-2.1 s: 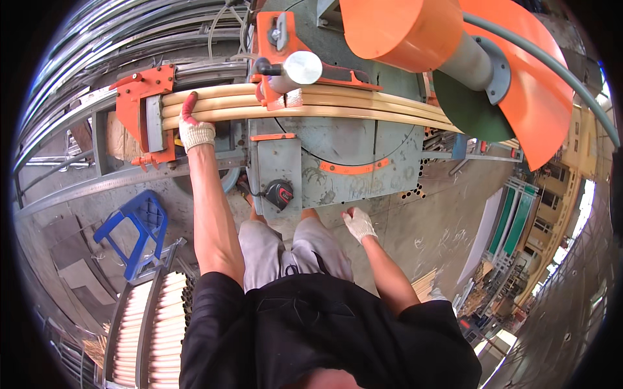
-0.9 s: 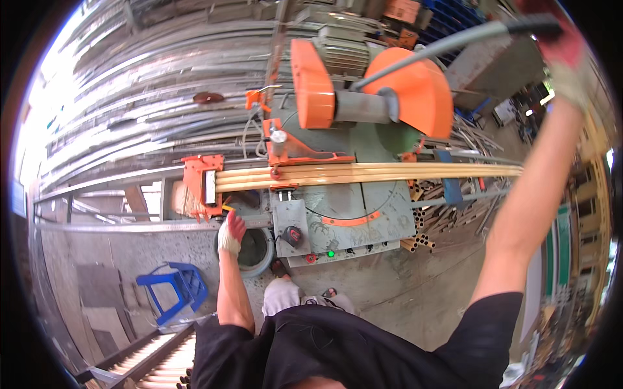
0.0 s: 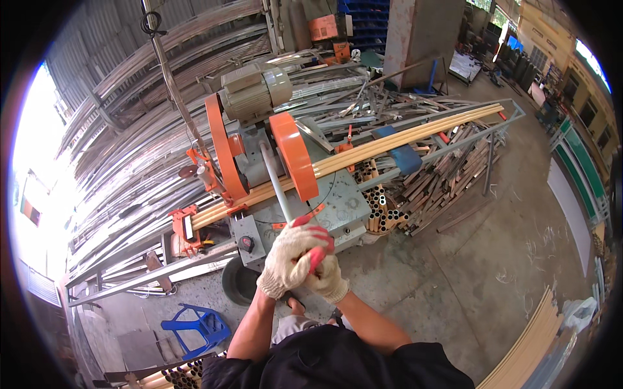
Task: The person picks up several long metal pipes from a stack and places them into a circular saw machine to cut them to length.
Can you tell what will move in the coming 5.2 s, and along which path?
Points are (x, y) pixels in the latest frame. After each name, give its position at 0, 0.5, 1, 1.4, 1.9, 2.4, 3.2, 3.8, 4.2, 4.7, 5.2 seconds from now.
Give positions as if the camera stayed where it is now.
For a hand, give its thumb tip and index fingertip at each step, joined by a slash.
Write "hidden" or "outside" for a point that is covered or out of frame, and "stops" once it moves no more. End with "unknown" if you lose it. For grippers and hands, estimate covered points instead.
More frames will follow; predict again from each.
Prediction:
orange circular saw head with lever: (273, 159) (276, 159) (278, 162) (276, 163) (278, 164) (278, 166) (254, 154) (257, 129) (259, 117) stops
bunch of three short tan pipes: hidden hidden hidden hidden hidden hidden hidden (255, 206) (260, 208) (256, 212) (254, 224)
left hand: (321, 255)/(327, 244) (322, 268)/(327, 260) (325, 274)/(330, 262) (324, 277)/(329, 266) (325, 283)/(333, 272) (328, 290)/(336, 277) (241, 246)/(238, 234) (223, 225)/(223, 207) (227, 229)/(226, 210) (224, 229)/(222, 217) (212, 245)/(208, 234)
right hand: (298, 271)/(295, 260) (303, 284)/(297, 269) (305, 287)/(298, 269) (307, 291)/(299, 275) (310, 297)/(303, 278) (315, 296)/(311, 279) (301, 254)/(295, 240) unknown

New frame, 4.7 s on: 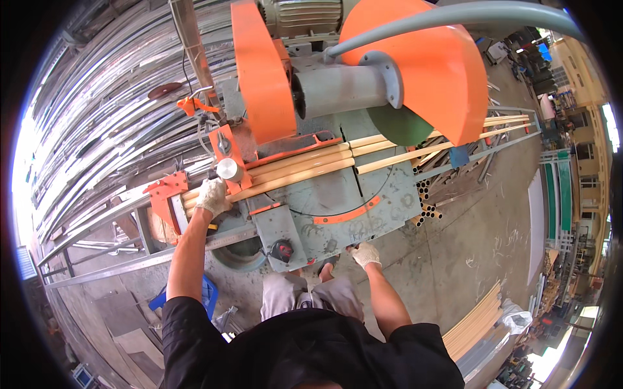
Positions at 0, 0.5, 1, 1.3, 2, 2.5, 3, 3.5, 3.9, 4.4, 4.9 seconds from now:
bunch of three short tan pipes: (271, 175) (268, 193) (244, 316) (240, 296) (253, 340) outside outside outside outside outside hidden
left hand: (228, 204)/(222, 185) (219, 238)/(211, 222) (268, 376)/(256, 374) (249, 309)/(246, 310) (308, 358)/(293, 365) outside outside outside outside outside (312, 332)/(304, 325)
right hand: (349, 249)/(355, 251) (371, 273)/(372, 270) (386, 261)/(387, 260) (385, 273)/(386, 269) (335, 347)/(324, 342) outside outside outside outside outside (371, 223)/(371, 219)

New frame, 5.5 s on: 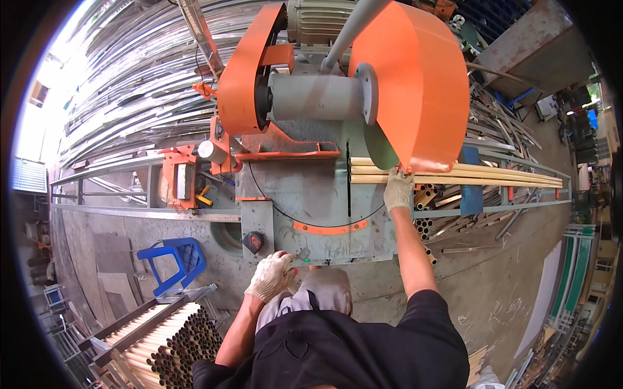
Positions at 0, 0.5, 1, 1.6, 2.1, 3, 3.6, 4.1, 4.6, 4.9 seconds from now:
orange circular saw head with lever: (352, 92) (352, 92) (352, 92) (352, 92) (352, 92) (352, 92) (352, 92) (352, 92) (319, 112) (320, 261)
bundle of long tan metal pipes: (462, 175) (447, 170) (437, 173) (345, 167) (245, 172) (221, 166) (278, 162) (295, 174) (389, 134) (389, 134)
left hand: (295, 271)/(292, 259) (256, 268)/(255, 255) (231, 274)/(231, 262) (234, 261)/(231, 246) (229, 206)/(225, 193) (235, 184)/(234, 161) (229, 186)/(229, 161) (225, 188)/(223, 160) (239, 279)/(225, 258) (255, 305)/(247, 288)
right hand: (391, 181)/(396, 166) (389, 161)/(394, 158) (389, 172)/(388, 160) (323, 181)/(324, 162) (241, 184)/(240, 165) (327, 280)/(327, 282) (338, 268)/(343, 271) (346, 271)/(352, 273) unknown

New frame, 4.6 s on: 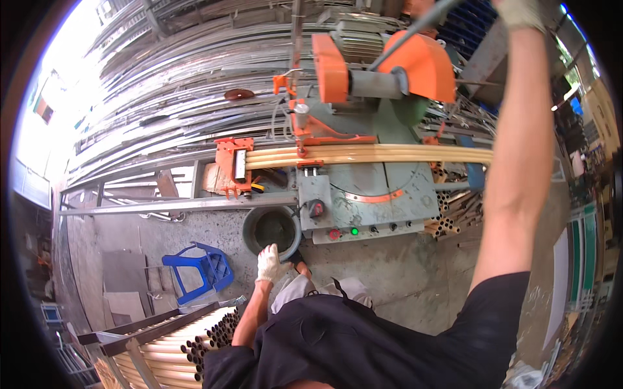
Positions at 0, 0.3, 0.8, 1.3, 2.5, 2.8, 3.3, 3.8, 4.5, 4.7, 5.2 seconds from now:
orange circular saw head with lever: (387, 80) (407, 123) (402, 138) (397, 136) (390, 136) (383, 136) (379, 141) (382, 134) (383, 78) (389, 82) (389, 82)
bundle of long tan metal pipes: (380, 154) (380, 154) (380, 154) (380, 154) (380, 154) (380, 154) (380, 154) (380, 154) (380, 154) (380, 154) (459, 164)
left hand: (290, 262)/(275, 241) (328, 254)/(320, 237) (447, 274)/(447, 251) (436, 278)/(436, 261) (429, 285)/(430, 272) (422, 290)/(425, 273) (419, 290)/(424, 274) (388, 266)/(393, 244) (280, 168)/(284, 151) (275, 173)/(281, 153) (275, 175)/(280, 155)

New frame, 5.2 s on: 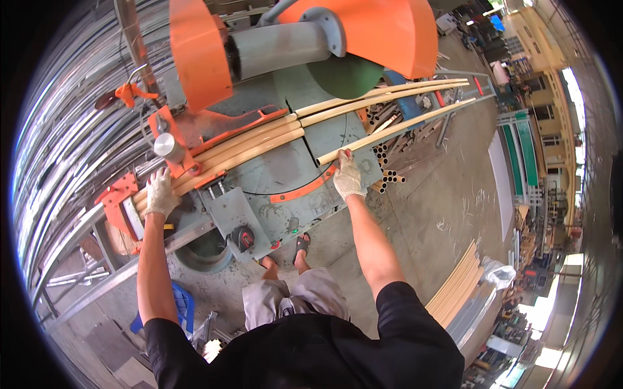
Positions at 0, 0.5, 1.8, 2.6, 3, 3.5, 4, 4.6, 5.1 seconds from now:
bundle of long tan metal pipes: (389, 105) (382, 118) stops
bunch of three short tan pipes: (222, 159) (221, 158) (212, 185) (220, 320) (282, 388) outside outside outside outside
left hand: (175, 201)/(169, 172) (174, 201)/(166, 177) (173, 224)/(168, 208) (239, 343)/(237, 346) (314, 386)/outside outside outside outside outside
right hand: (338, 169)/(342, 149) (355, 197)/(364, 183) (341, 251)/(348, 249) (344, 234)/(345, 231) (320, 248)/(323, 246) (283, 258)/(285, 255) (301, 262)/(300, 256) (287, 262)/(288, 256) (283, 270)/(282, 262)

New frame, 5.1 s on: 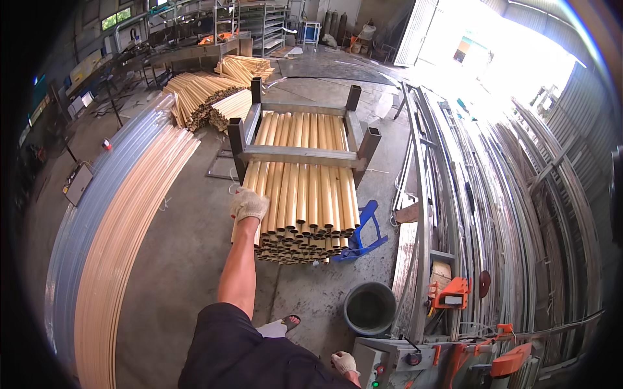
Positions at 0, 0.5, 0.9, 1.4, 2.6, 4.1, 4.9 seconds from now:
bundle of long tan metal pipes: outside outside outside outside outside (485, 346) (479, 362)
left hand: (265, 198)/(244, 194) (275, 176)/(246, 178) (264, 166)/(250, 158) (372, 342)/(377, 328) (365, 351)/(369, 341) (444, 323)/(440, 322) (446, 322)/(440, 320)
right hand: (333, 356)/(333, 357) (336, 358)/(336, 360) (336, 369)/(335, 370) outside outside outside outside

